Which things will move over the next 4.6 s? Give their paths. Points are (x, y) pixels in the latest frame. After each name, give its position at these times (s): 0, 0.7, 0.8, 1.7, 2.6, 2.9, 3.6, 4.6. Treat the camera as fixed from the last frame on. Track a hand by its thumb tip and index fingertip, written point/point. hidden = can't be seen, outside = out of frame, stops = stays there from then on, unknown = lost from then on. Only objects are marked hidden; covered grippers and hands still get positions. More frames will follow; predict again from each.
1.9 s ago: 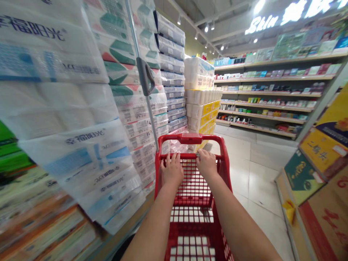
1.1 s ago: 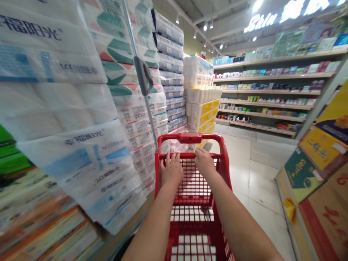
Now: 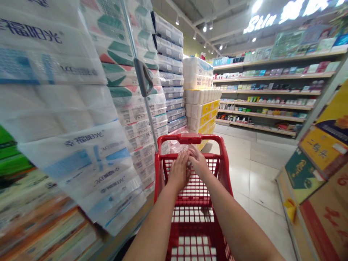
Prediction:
crumpled off-white cleaning cloth: (188, 155) (175, 150) (173, 151) (172, 154) (184, 150) (185, 154) (206, 151) (211, 153)
left hand: (188, 169)/(189, 152) (178, 164)/(180, 154) (176, 164)/(178, 153) (173, 166)/(175, 152) (189, 165)/(181, 148) (179, 165)/(179, 151) (179, 167)/(179, 154) (179, 166)/(178, 154)

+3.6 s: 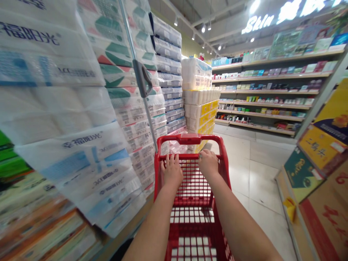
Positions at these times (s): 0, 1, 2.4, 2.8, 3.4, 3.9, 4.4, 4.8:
crumpled off-white cleaning cloth: (206, 152) (211, 153) (196, 156) (192, 158) (190, 153) (189, 157) stops
right hand: (202, 157)/(199, 155) (201, 157)/(198, 156) (198, 157)/(196, 153) (193, 158)/(190, 150) (193, 159)/(187, 153) (190, 161)/(186, 153) (193, 159)/(191, 149) (193, 160)/(189, 152)

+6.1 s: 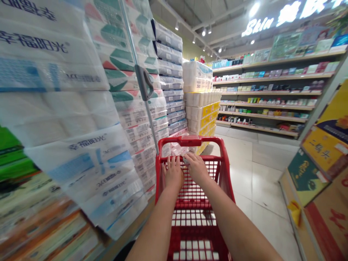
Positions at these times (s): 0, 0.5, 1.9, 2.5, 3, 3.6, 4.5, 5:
crumpled off-white cleaning cloth: (186, 158) (190, 157) (176, 156) (179, 156) (179, 151) (200, 152) (203, 157) (204, 157)
left hand: (179, 169)/(179, 156) (189, 168)/(193, 157) (185, 166)/(182, 155) (188, 167)/(187, 155) (185, 164)/(181, 150) (182, 168)/(181, 156) stops

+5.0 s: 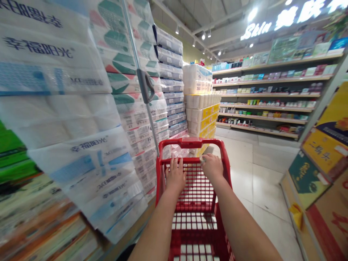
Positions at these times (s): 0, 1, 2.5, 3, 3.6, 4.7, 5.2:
crumpled off-white cleaning cloth: (204, 159) (197, 160) (192, 158) (195, 159) (191, 159) (200, 163) (190, 164)
left hand: (184, 172)/(182, 159) (183, 172)/(182, 158) (184, 172)/(182, 159) (183, 172)/(182, 159) (183, 172)/(182, 159) (191, 190)/(192, 182) (191, 185)/(192, 183)
right hand: (205, 162)/(202, 157) (199, 165)/(195, 159) (195, 165)/(190, 159) (195, 164)/(191, 159) (193, 165)/(188, 159) (205, 176)/(195, 167) (199, 178)/(190, 173)

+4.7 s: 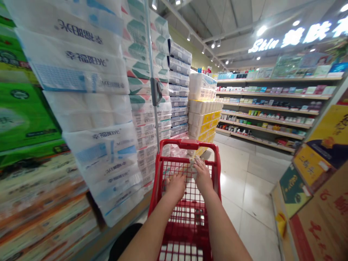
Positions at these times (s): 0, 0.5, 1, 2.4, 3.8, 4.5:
crumpled off-white cleaning cloth: (195, 161) (187, 161) (187, 162) (188, 162) (195, 162) (195, 163)
left hand: (185, 183)/(187, 177) (185, 179)/(186, 178) (186, 173)/(186, 176) (185, 176)/(186, 177) stops
right hand: (198, 173)/(191, 165) (192, 174)/(185, 169) (190, 172)/(185, 168) (193, 173)/(186, 167) (193, 172)/(188, 166) (193, 172)/(189, 165)

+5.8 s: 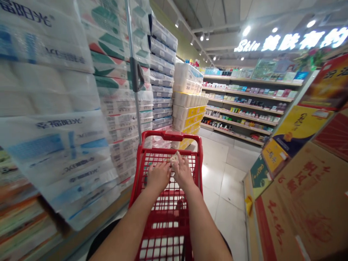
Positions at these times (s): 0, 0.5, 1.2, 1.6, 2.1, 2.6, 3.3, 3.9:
crumpled off-white cleaning cloth: (175, 159) (178, 162) (166, 159) (165, 160) (164, 160) (162, 160) (161, 159) (159, 159)
left hand: (171, 170)/(172, 164) (175, 173)/(181, 162) (165, 174)/(169, 160) (163, 174)/(167, 164) (166, 175)/(168, 162) (163, 174)/(165, 160) (161, 172)/(167, 159) (160, 172)/(162, 159)
right hand: (176, 162)/(178, 153) (177, 163)/(182, 153) (174, 177)/(170, 165) (177, 178)/(176, 163) (176, 179)/(176, 163) (170, 173)/(173, 163) stops

